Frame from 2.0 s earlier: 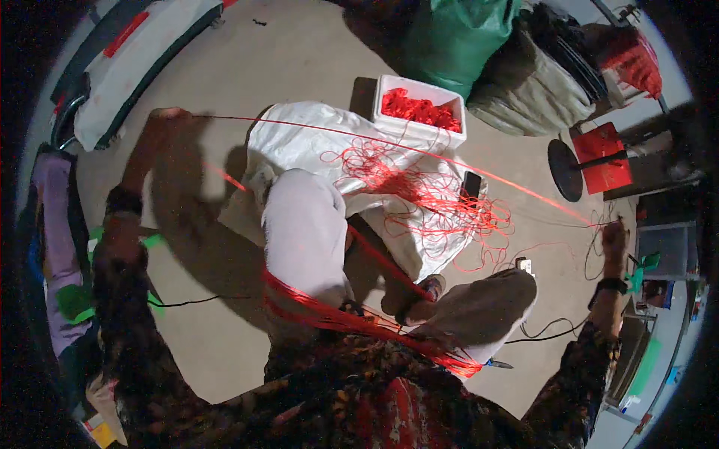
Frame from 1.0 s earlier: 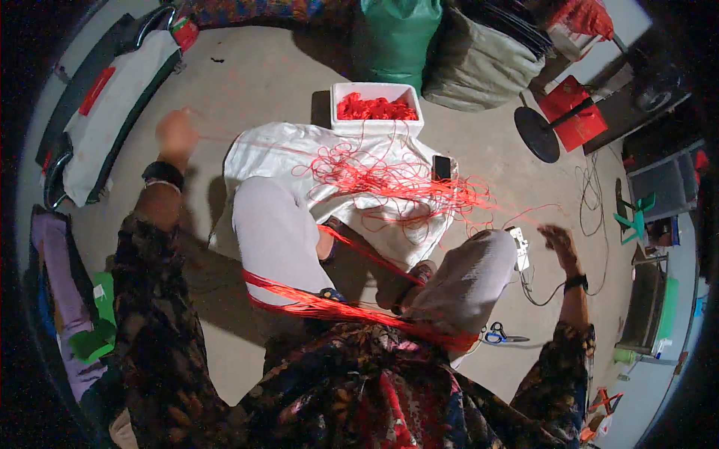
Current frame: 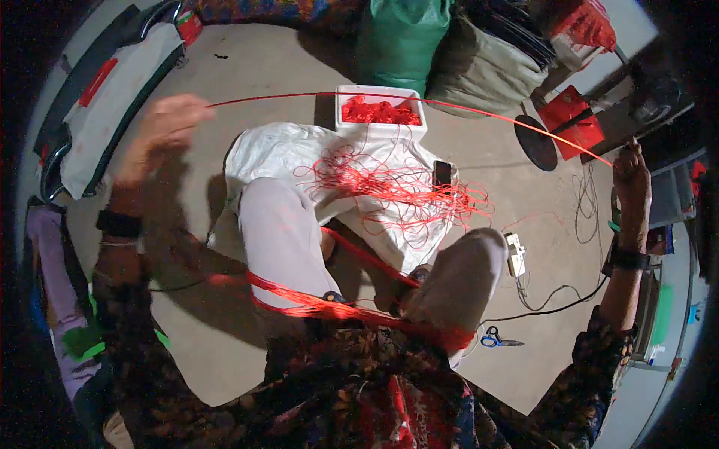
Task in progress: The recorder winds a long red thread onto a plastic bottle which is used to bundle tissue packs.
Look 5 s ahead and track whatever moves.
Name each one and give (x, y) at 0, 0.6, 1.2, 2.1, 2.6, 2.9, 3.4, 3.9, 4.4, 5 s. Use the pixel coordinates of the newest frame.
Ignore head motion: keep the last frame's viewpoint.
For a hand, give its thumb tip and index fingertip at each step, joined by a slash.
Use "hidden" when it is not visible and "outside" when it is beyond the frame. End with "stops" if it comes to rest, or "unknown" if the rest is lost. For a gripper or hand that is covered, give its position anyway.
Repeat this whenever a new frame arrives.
long red thread: (410, 99) (350, 161) (383, 181) (552, 259) (440, 188) (408, 180) (425, 146) (434, 199) (464, 217) (455, 231)
left hand: (196, 120)/(206, 109) (328, 111)/(328, 115) (200, 110)/(204, 100) (501, 260)/(486, 275) (188, 93)/(187, 101) (266, 128)/(264, 126) (429, 82)/(435, 91) (280, 90)/(273, 96) (359, 120)/(348, 120) (376, 189)/(374, 197)
right hand: (637, 143)/(627, 131) (384, 152)/(377, 149) (556, 252)/(552, 259) (668, 196)/(651, 181) (613, 178)/(605, 175) (506, 196)/(510, 213) (435, 168)/(422, 177) (555, 259)/(550, 262) (604, 297)/(591, 299) (645, 134)/(633, 116)

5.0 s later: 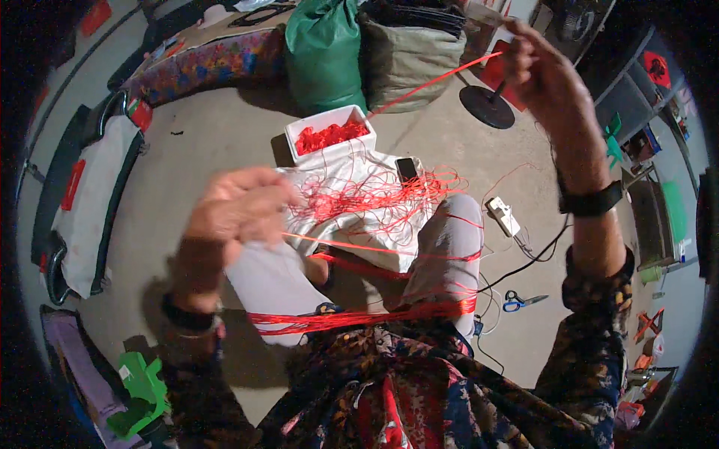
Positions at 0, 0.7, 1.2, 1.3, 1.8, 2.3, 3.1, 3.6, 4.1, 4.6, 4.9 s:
long red thread: (359, 198) (326, 169) (329, 191) (323, 186) (312, 253) (305, 226) (319, 223) (392, 263) (404, 264) (410, 252) (403, 232)
left hand: (280, 188)/(289, 197) (174, 191)/(184, 198) (197, 148)/(214, 152) (198, 144)/(215, 147) (223, 124)/(237, 125) (227, 100)/(244, 101) (259, 90)/(279, 95) (305, 88)/(320, 94) (363, 93)/(376, 102) (337, 87)/(353, 94) (321, 96)/(335, 103)
right hand: (526, 32)/(507, 25) (530, 94)/(524, 95) (476, 161)/(475, 166) (458, 180)/(450, 186) (378, 296)/(373, 295) (381, 295)/(377, 292) (381, 283)/(375, 284) (511, 257)/(508, 248) (564, 261)/(559, 261) (577, 203)/(576, 199) (585, 175)/(571, 170)

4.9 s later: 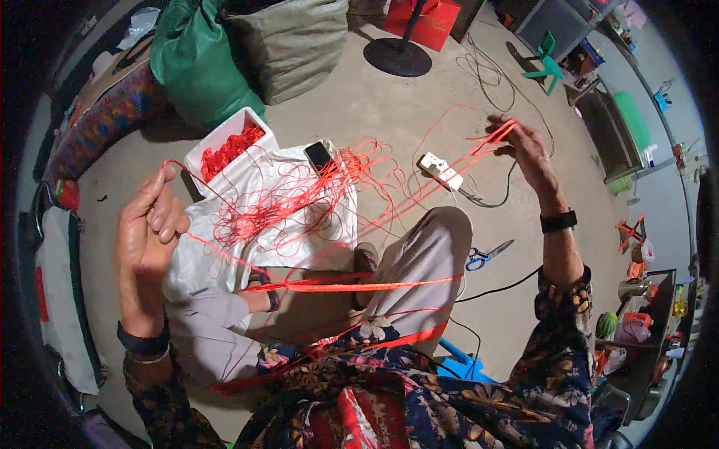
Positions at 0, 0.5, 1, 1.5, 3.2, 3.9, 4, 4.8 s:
long red thread: (288, 284) (274, 275) (256, 266) (238, 258) (188, 326) (168, 354) (169, 350) (190, 310)
left hand: (155, 173)/(172, 170) (139, 176)/(153, 171) (123, 172)/(134, 167) (133, 165)/(144, 157) (129, 61)/(154, 60) (62, 78)/(68, 78) unknown
right hand: (514, 122)/(494, 119) (498, 115)/(478, 117) (499, 102)/(478, 105) (487, 64)/(474, 85) (257, 292)/(242, 262) (316, 314)/(301, 308) (325, 302)/(310, 298) (433, 165)/(428, 167)

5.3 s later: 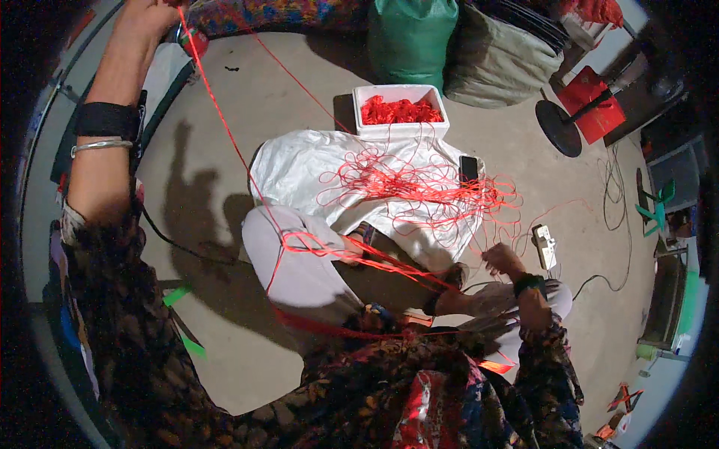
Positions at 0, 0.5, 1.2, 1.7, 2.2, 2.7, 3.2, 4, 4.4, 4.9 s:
long red thread: (289, 238) (299, 239) (359, 233) (393, 180) (431, 134) (413, 137) (418, 125) (489, 190) (517, 213) (568, 266)
right hand: (496, 261)/(498, 262) (368, 277)/(362, 243) (448, 306)/(451, 296) (442, 211)/(440, 204) (461, 150)/(450, 157) (565, 109)/(560, 112) (443, 139)/(433, 131) (576, 284)/(570, 287) (614, 323)/(604, 333) (627, 178)/(590, 179)

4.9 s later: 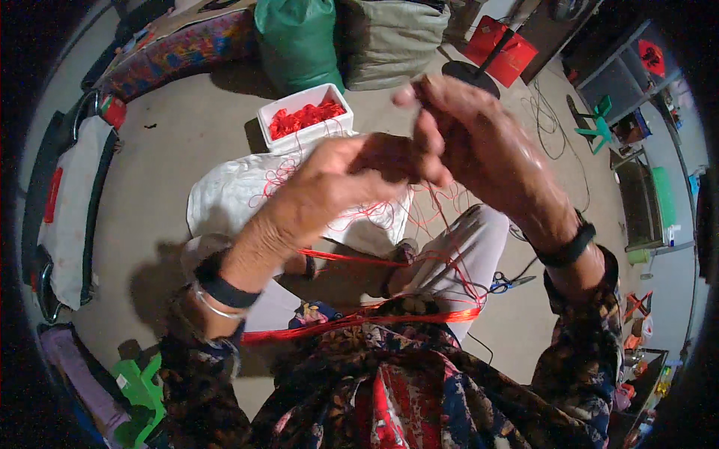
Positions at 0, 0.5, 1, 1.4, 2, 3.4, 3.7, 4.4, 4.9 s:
long red thread: (433, 191) (392, 124) (308, 159) (231, 238) (203, 342) (207, 342) (207, 347) (211, 341) (213, 341)
left hand: (399, 179)/(412, 155) (244, 216)/(259, 215) (153, 266)/(159, 265) (126, 268)/(138, 262) (100, 304)/(115, 293) (97, 295)/(104, 285) (98, 297)/(105, 288) (102, 292)/(110, 283) (128, 304)/(111, 277)
right hand: (447, 74)/(410, 98) (582, 48)/(571, 41) (554, 59)/(543, 52) (417, 171)/(412, 168) (250, 346)/(244, 333) (263, 380)/(260, 371) (246, 341)/(240, 341) (254, 349)/(260, 341) (258, 381)/(272, 370)

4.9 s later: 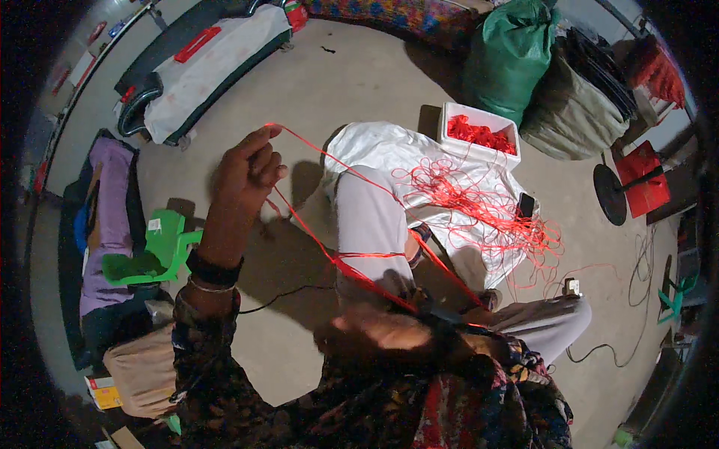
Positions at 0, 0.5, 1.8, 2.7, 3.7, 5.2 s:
long red thread: (334, 258) (329, 246) (341, 259) (337, 255) (339, 208) (372, 165)
left hand: (273, 167)/(273, 132) (299, 167)/(309, 130) (291, 141)/(305, 133) (308, 154)/(320, 130) (387, 131)/(396, 138) (330, 204)/(335, 206)
right hand: (333, 318)/(352, 317) (324, 283)/(331, 282) (426, 238)/(422, 238) (384, 236)/(377, 222) (420, 158)/(389, 161) (447, 83)/(436, 91)

